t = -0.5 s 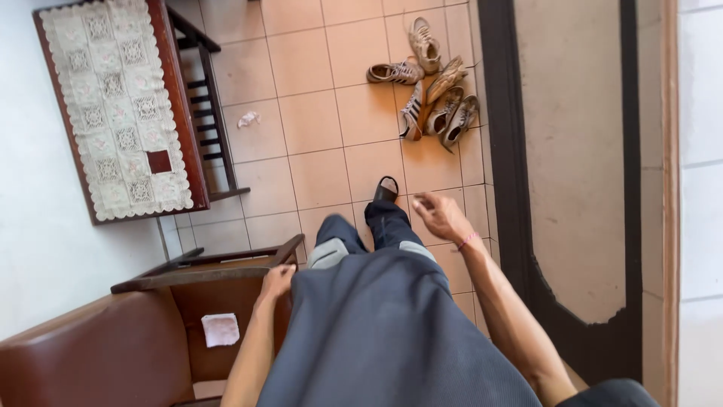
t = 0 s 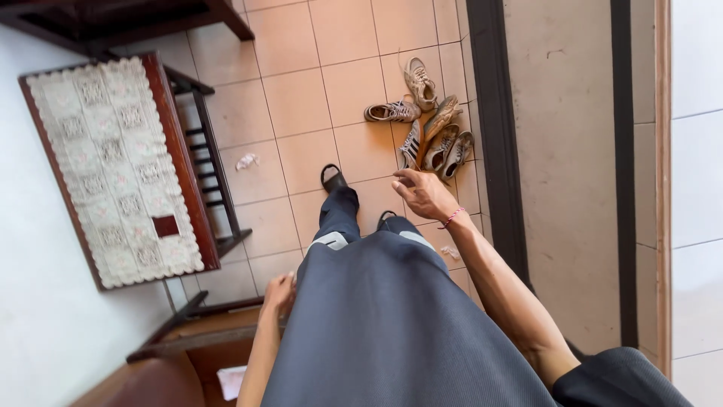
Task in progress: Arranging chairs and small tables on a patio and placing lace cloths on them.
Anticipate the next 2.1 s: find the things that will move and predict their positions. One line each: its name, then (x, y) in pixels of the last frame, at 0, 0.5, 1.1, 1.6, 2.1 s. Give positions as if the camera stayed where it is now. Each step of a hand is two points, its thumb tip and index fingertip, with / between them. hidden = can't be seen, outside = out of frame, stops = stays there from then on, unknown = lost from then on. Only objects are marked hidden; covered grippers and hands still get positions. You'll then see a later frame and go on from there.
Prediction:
left hand: (292, 271)/(296, 279) (297, 125)/(296, 128) (305, 213)/(301, 214) (305, 326)/(309, 323) (326, 353)/(330, 350)
right hand: (395, 184)/(397, 175) (411, 186)/(414, 179) (415, 177)/(414, 171) (323, 232)/(316, 223) (267, 338)/(261, 331)

